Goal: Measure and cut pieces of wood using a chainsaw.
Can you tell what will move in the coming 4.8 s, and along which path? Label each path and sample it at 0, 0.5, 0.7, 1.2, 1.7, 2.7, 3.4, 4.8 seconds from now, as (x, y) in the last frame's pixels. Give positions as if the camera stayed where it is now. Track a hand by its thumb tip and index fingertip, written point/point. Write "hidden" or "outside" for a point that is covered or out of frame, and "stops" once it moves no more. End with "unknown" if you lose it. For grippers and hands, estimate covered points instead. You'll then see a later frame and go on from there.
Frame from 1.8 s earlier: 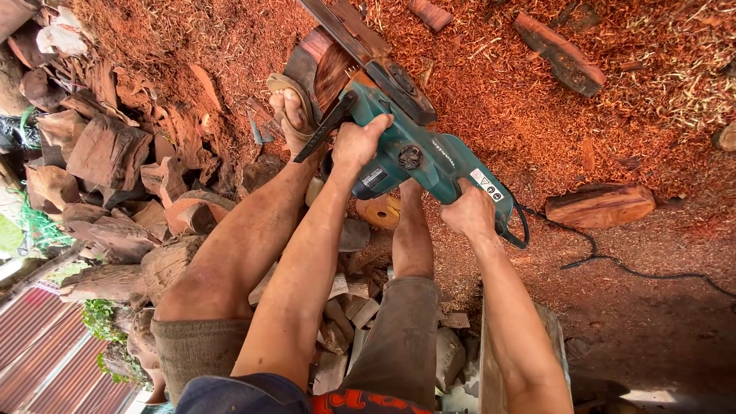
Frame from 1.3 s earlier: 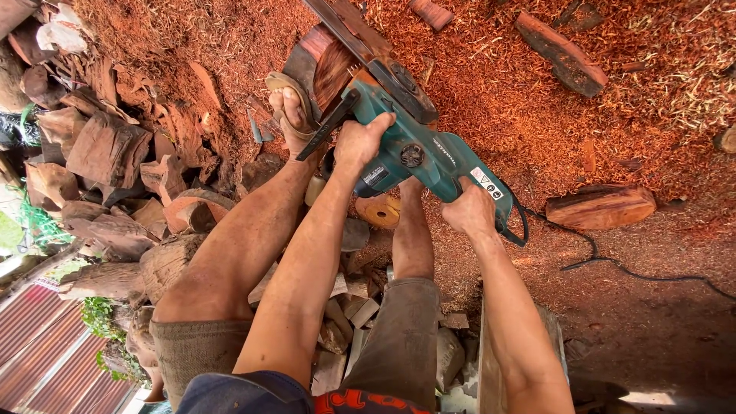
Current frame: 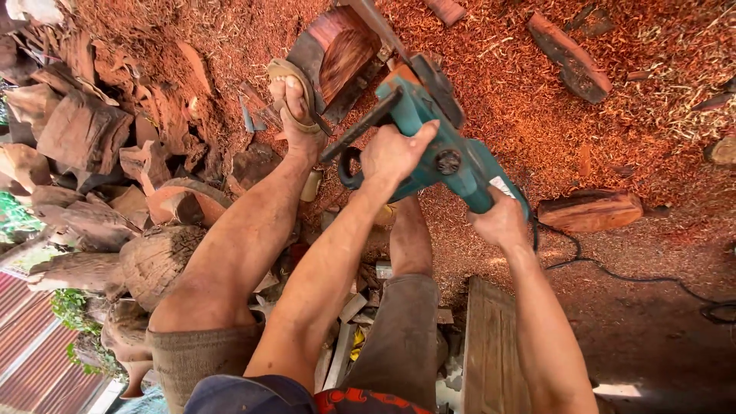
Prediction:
teal electric chainsaw: (432, 136) (403, 130) (405, 128) (404, 127) (462, 112) (484, 95) stops
rounded reddish wood block with dark face: (333, 58) (333, 58) (333, 58) (333, 58) (333, 58) (318, 95) (331, 121) (323, 137)
left hand: (436, 127)/(408, 144) (411, 122)/(381, 145) (411, 118)/(385, 142) (413, 117)/(385, 141) (467, 111)/(441, 114) (321, 137)/(293, 94) (291, 108)/(309, 106) (300, 156)/(298, 103)
right hand: (471, 215)/(484, 189) (446, 208)/(454, 187) (448, 208)/(457, 182) (447, 206)/(451, 183) (485, 174)/(507, 159) (388, 145)/(384, 141) (365, 112)/(362, 113) (355, 134)/(363, 130)

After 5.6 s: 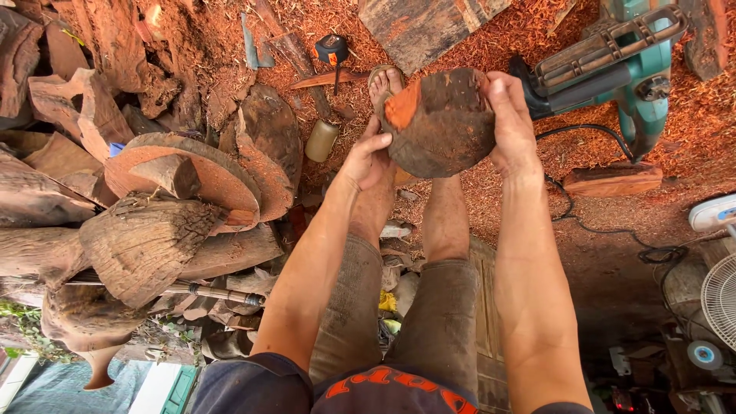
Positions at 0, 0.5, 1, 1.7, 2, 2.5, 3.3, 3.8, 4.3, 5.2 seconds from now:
rounded reddish wood block with dark face: (439, 123) (419, 153) (419, 198) (451, 197) (504, 228) (479, 285) (412, 250) (309, 229) (309, 229) hidden
left hand: (390, 135)/(389, 106) (361, 124)/(378, 113) (360, 170)/(404, 147) (399, 183)/(411, 164) (441, 239)/(457, 227) (429, 270)/(452, 256) (383, 296)/(380, 275) (351, 282)/(352, 276) (524, 325)/(542, 314) (610, 365)/(617, 355)
right hand: (490, 87)/(485, 80) (539, 103)/(482, 96) (471, 150)/(444, 143) (507, 199)/(491, 169) (553, 224)/(525, 214) (422, 310)/(412, 278) (367, 261)/(383, 252) (321, 291)/(331, 259) (627, 251)/(660, 242) (465, 341)/(458, 336)

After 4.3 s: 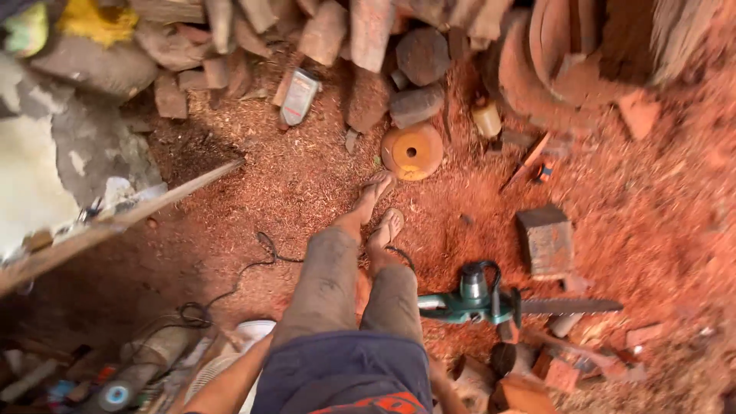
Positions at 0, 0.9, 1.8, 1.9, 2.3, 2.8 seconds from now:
left hand: (286, 297)/(311, 310) (181, 363)/(182, 360) (7, 385)/(22, 378) outside outside outside
right hand: (428, 347)/(426, 355) (194, 228)/(185, 213) outside outside outside outside

